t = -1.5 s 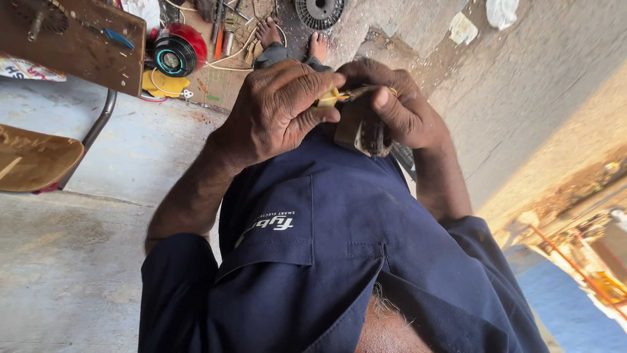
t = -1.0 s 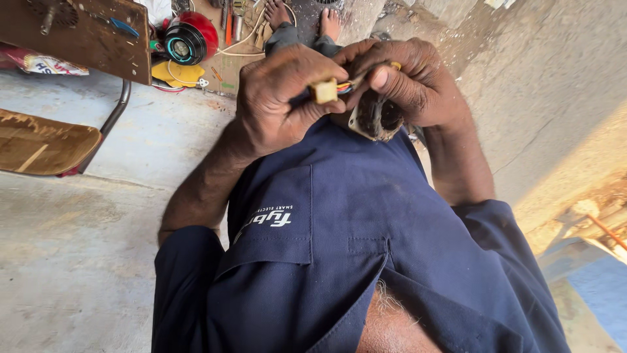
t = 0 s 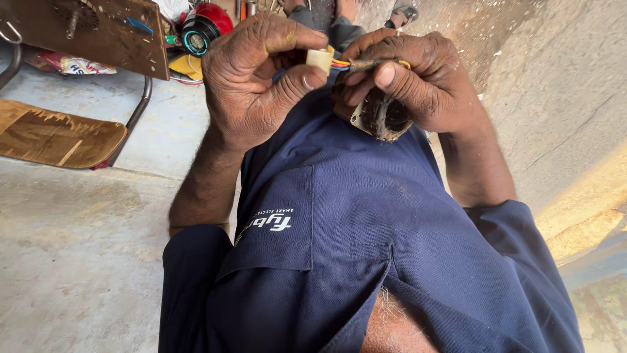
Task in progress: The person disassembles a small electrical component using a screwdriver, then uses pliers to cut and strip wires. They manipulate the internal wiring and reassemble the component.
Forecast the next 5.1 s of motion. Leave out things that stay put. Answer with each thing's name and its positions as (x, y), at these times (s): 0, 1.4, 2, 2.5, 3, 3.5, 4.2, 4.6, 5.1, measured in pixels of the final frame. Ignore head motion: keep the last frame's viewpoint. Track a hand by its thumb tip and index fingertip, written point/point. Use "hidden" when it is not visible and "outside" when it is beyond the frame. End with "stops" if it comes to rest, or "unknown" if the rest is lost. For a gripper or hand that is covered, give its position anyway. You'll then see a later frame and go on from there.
small motor stator with wires and connector: (378, 110) (376, 122) (380, 107) (380, 98) (377, 87) (370, 79) (367, 81) (365, 83) (376, 87)
left hand: (317, 79)/(314, 42) (316, 98)/(345, 84) (338, 86)/(346, 52) (339, 47)/(341, 24) (330, 76)/(323, 71) (324, 45)/(315, 45) (321, 50)/(313, 41) (322, 47)/(318, 41) (357, 54)/(365, 1)
right hand: (384, 74)/(358, 78) (390, 91)/(358, 114) (399, 66)/(361, 72) (378, 53)/(358, 53) (339, 107)/(337, 46) (326, 83)/(342, 76) (321, 86)/(330, 72) (326, 92)/(343, 70) (357, 52)/(346, 51)

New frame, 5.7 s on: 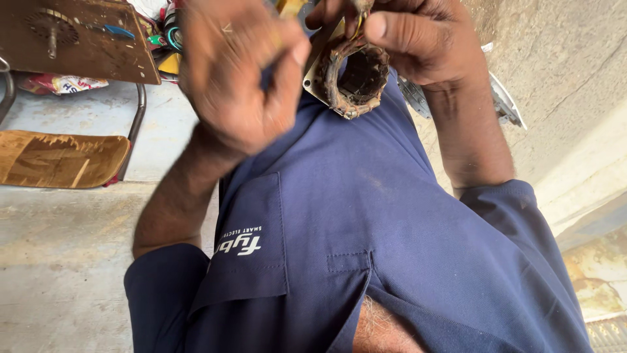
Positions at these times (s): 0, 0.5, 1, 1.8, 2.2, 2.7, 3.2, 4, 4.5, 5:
small motor stator with wires and connector: (349, 73) (351, 81) (343, 74) (362, 125) (355, 131) (349, 131) (344, 129) (346, 129) (350, 112) (352, 92)
left hand: (309, 40)/(295, 19) (345, 39)/(332, 41) (311, 42)/(311, 53) (359, 115)/(389, 101) (318, 95)/(338, 77) (317, 123)/(331, 105) (307, 115)/(317, 103) (304, 114)/(316, 99) (347, 155)/(371, 127) (353, 150)/(370, 119)
right hand: (372, 30)/(349, 12) (366, 39)/(359, 24) (329, 131)/(320, 45) (386, 151)/(306, 96) (377, 150)/(286, 91) (383, 160)/(305, 114) (373, 166)/(302, 105) (380, 161)/(301, 103) (375, 160)/(301, 100) (401, 133)/(337, 64)

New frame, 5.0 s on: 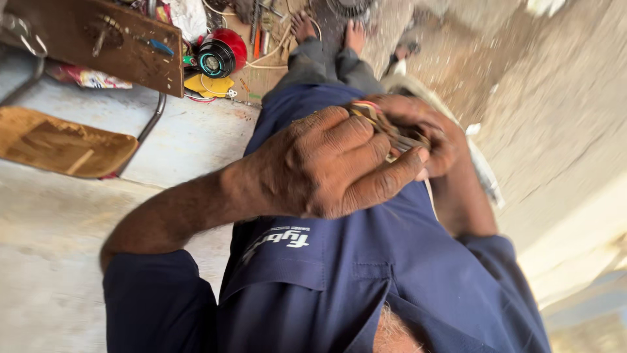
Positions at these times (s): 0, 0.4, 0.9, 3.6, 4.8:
small motor stator with wires and connector: (397, 137) (443, 108) (470, 63) (203, 101) (306, 171)
left hand: (400, 181)/(429, 157) (279, 95)/(272, 76) (286, 140)/(279, 135) (217, 121)/(197, 93) (320, 197)/(292, 137)
right hand: (423, 179)/(377, 115) (491, 123)/(431, 60) (528, 76)/(479, 8) outside (357, 269)/(342, 220)

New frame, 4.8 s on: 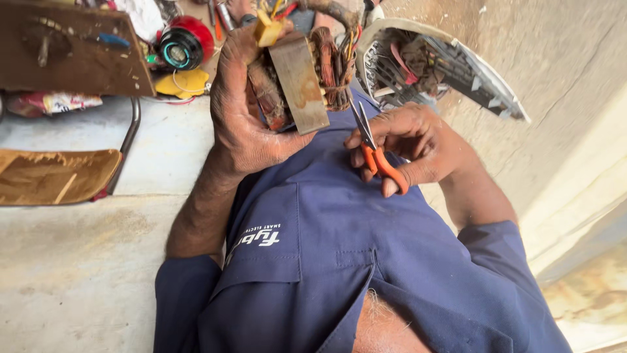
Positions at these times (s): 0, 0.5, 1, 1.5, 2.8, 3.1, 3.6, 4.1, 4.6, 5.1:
small motor stator with wires and connector: (299, 83) (363, 107) (384, 125) (384, 96) (352, 56) (345, 49) (341, 54) (337, 56) (340, 56) (343, 58)
orange-handled scissors: (372, 149) (422, 168) (449, 175) (425, 150) (404, 106) (402, 102) (404, 102) (403, 96) (413, 97) (415, 99)
left hand: (326, 121)/(267, 30) (367, 143)/(349, 66) (375, 146)/(392, 87) (389, 133)/(378, 55) (357, 88)/(338, 22) (354, 88)/(321, 7) (348, 98)/(314, 10) (346, 96)/(309, 15) (353, 98)/(320, 8) (354, 99)/(319, 12)
right hand: (393, 196)/(359, 144) (440, 210)/(406, 162) (479, 210)/(430, 176) (436, 187)/(407, 147) (414, 143)/(389, 100) (409, 137)/(387, 92) (411, 130)/(392, 88) (411, 123)/(392, 84) (419, 132)/(396, 87) (424, 131)/(401, 88)

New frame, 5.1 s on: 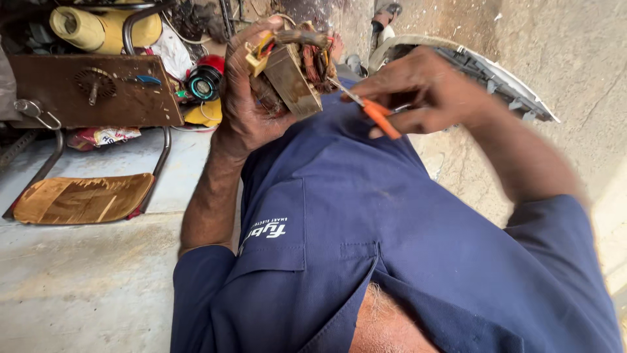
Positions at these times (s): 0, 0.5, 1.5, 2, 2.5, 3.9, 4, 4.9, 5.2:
small motor stator with wires and connector: (292, 78) (283, 68) (276, 50) (278, 64) (286, 64) (256, 50) (270, 64) (305, 134) (303, 129)
orange-handled scissors: (366, 107) (357, 100) (334, 96) (310, 108) (337, 122) (378, 147) (400, 115) (342, 100) (323, 103)
left hand: (315, 112)/(256, 45) (306, 102)/(242, 38) (302, 88)/(232, 26) (287, 118)/(267, 23) (308, 116)/(290, 30) (300, 85)/(263, 23) (293, 88)/(262, 24) (278, 166)/(259, 128) (288, 134)/(292, 120)
right hand: (380, 135)/(351, 99) (374, 134)/(346, 96) (347, 140)/(314, 97) (320, 150)/(292, 103) (338, 156)/(322, 107) (386, 182)/(356, 145) (405, 162)/(378, 113) (354, 150)/(318, 86) (339, 147)/(296, 84)

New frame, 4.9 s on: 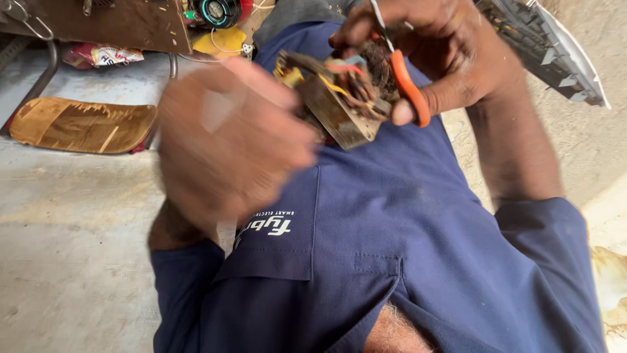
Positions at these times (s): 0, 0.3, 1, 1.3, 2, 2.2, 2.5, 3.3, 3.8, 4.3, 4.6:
small motor stator with wires and connector: (343, 98) (345, 94) (353, 82) (352, 87) (338, 87) (340, 87) (342, 87) (349, 87) (348, 63) (339, 55) (349, 45)
orange-handled scissors: (398, 61) (372, 61) (376, 49) (370, 55) (371, 58) (378, 60) (382, 58) (374, 52) (410, 39) (473, 103) (432, 125)
left hand: (310, 135)/(297, 89) (328, 98)/(337, 83) (338, 113)/(348, 91) (336, 125)/(338, 115) (315, 98)/(323, 87) (316, 121)/(322, 117) (329, 127)/(335, 116) (348, 120)/(347, 79) (361, 123)/(310, 23) (361, 106)/outside (359, 92)/outside
right hand: (397, 124)/(371, 38) (379, 117)/(345, 33) (377, 109)/(354, 32) (372, 111)/(344, 34) (367, 108)/(350, 37) (381, 112)/(350, 33) (388, 111)/(359, 40) (385, 103)/(370, 50) (397, 97)/(382, 11) (470, 156)/(435, 90) (454, 179)/(409, 125)

